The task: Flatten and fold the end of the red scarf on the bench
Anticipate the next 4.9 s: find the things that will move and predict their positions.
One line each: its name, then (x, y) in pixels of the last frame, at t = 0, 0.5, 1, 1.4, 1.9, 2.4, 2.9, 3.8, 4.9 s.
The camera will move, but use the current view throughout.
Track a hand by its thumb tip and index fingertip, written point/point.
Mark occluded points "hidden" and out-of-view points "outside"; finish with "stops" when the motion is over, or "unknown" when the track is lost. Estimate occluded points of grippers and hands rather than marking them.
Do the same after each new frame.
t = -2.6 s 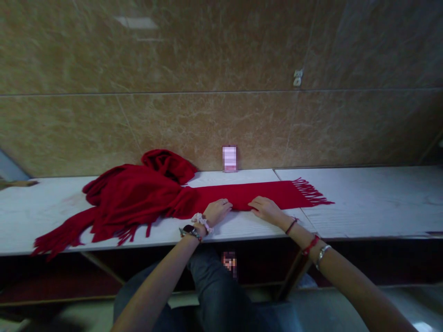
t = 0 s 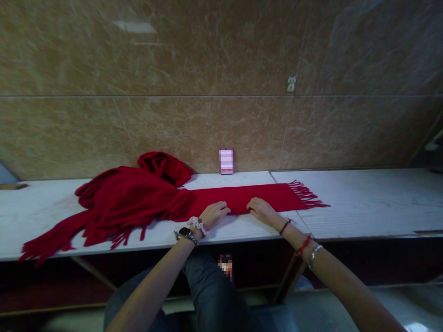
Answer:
left hand: (227, 212)/(229, 213) (227, 212)/(229, 213) (224, 215)/(233, 215) (226, 220)/(234, 215) (224, 222)/(233, 214) (226, 224)/(232, 217) (227, 225)/(232, 217) (226, 223)/(231, 216) (239, 192)/(239, 187)
right hand: (250, 209)/(247, 210) (248, 211)/(246, 213) (250, 213)/(245, 215) (248, 204)/(243, 201) (249, 209)/(243, 201) (238, 196)/(233, 191) (253, 191)/(251, 186) (289, 194)/(287, 187) (275, 190)/(274, 185)

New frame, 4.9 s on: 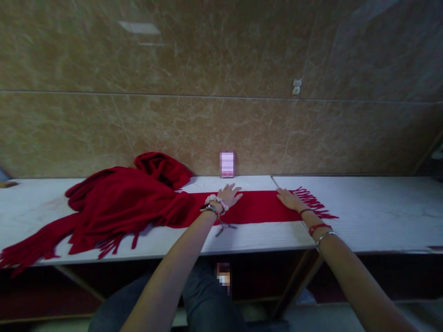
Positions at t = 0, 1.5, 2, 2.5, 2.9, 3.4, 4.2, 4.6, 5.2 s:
left hand: (240, 198)/(239, 192) (230, 223)/(237, 221) (235, 221)/(237, 222) (231, 226)/(243, 226) (233, 235)/(241, 228) unknown
right hand: (278, 196)/(276, 191) (258, 224)/(247, 222) (253, 219)/(250, 223) (259, 223)/(251, 227) (256, 220)/(248, 221) (259, 219)/(252, 211) (247, 211)/(241, 202) (267, 216)/(260, 206) (271, 209)/(264, 200)

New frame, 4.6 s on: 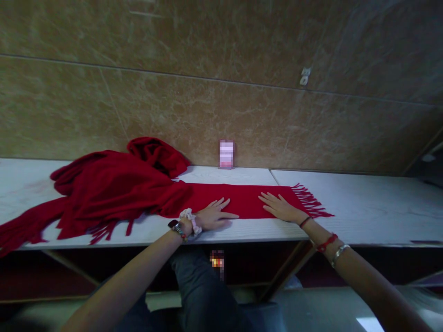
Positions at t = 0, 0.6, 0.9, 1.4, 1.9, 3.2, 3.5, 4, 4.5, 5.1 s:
red fringed scarf: (182, 197) (182, 197) (180, 195) (185, 192) (213, 199) (209, 191) (208, 191) (207, 194) (208, 198) (206, 198)
left hand: (230, 223)/(237, 218) (236, 201)/(238, 194) (236, 191)/(239, 185) (242, 186)/(241, 186) (249, 170)/(248, 170) unknown
right hand: (263, 208)/(257, 198) (267, 201)/(262, 192) (253, 213)/(247, 205) (252, 211)/(248, 210) (264, 202)/(258, 200) (302, 206)/(293, 199) (297, 205)/(289, 197) (299, 199)/(291, 195) (304, 211)/(295, 205) (304, 209)/(294, 206)

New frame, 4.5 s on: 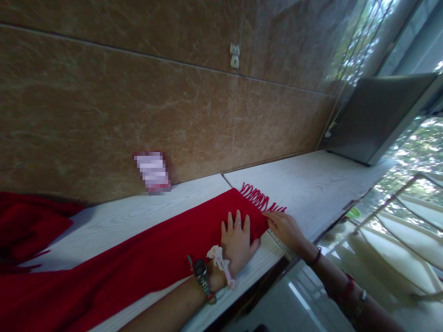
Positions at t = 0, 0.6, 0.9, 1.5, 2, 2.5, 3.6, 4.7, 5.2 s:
red fringed scarf: (132, 269) (127, 272) (123, 274) (122, 271) (123, 270) (118, 271) (120, 268) (110, 277) (111, 281)
left hand: (256, 239)/(246, 217) (249, 239)/(248, 218) (252, 242)/(251, 218) (253, 244)/(252, 223) (251, 244)/(254, 222) (253, 248)/(254, 224) (255, 244)/(246, 221) (230, 231)/(234, 229) (248, 257)/(251, 255)
right hand: (270, 220)/(260, 215) (270, 219)/(260, 218) (273, 225)/(265, 226) (272, 229)/(266, 230) (273, 224)/(263, 224) (275, 233)/(269, 236) (240, 195)/(238, 188) (257, 233)/(249, 227) (271, 242)/(261, 243)

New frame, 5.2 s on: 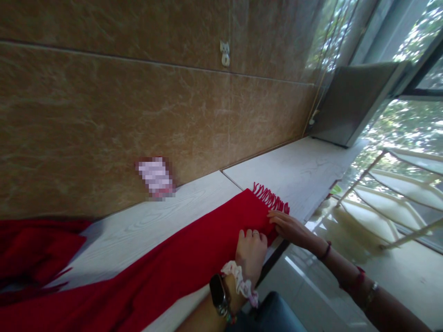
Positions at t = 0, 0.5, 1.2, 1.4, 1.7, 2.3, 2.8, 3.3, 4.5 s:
red fringed scarf: (144, 281) (142, 273) (141, 273) (140, 274) stops
left hand: (259, 239)/(260, 238) (226, 221)/(232, 209) (230, 236)/(246, 221) (238, 243)/(249, 228) (235, 232)/(243, 216) (238, 223)/(225, 207) unknown
right hand: (276, 224)/(267, 226) (247, 207)/(243, 209) (259, 213)/(257, 217) (261, 215)/(259, 219) (254, 205)/(248, 207) (241, 193)/(235, 186) (241, 192)/(235, 185) (256, 206)/(249, 200) (263, 204)/(254, 199)

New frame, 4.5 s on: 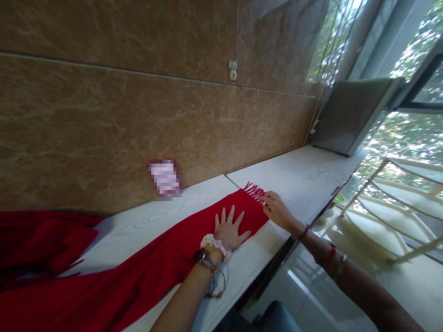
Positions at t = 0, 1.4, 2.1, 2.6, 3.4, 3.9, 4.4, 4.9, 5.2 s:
red fringed scarf: (145, 271) (145, 270) (145, 272) (142, 274) (143, 273) (142, 274) (144, 274) (152, 270) (156, 266)
left hand: (250, 231)/(243, 212) (232, 217)/(223, 204) unknown
right hand: (266, 207)/(257, 202) (237, 202)/(233, 194) (252, 214)/(245, 205) (256, 208)/(250, 204) (254, 208)/(250, 204) (257, 208)/(251, 205) (257, 208)/(252, 205) (263, 209)/(252, 206) (262, 207)/(252, 204)

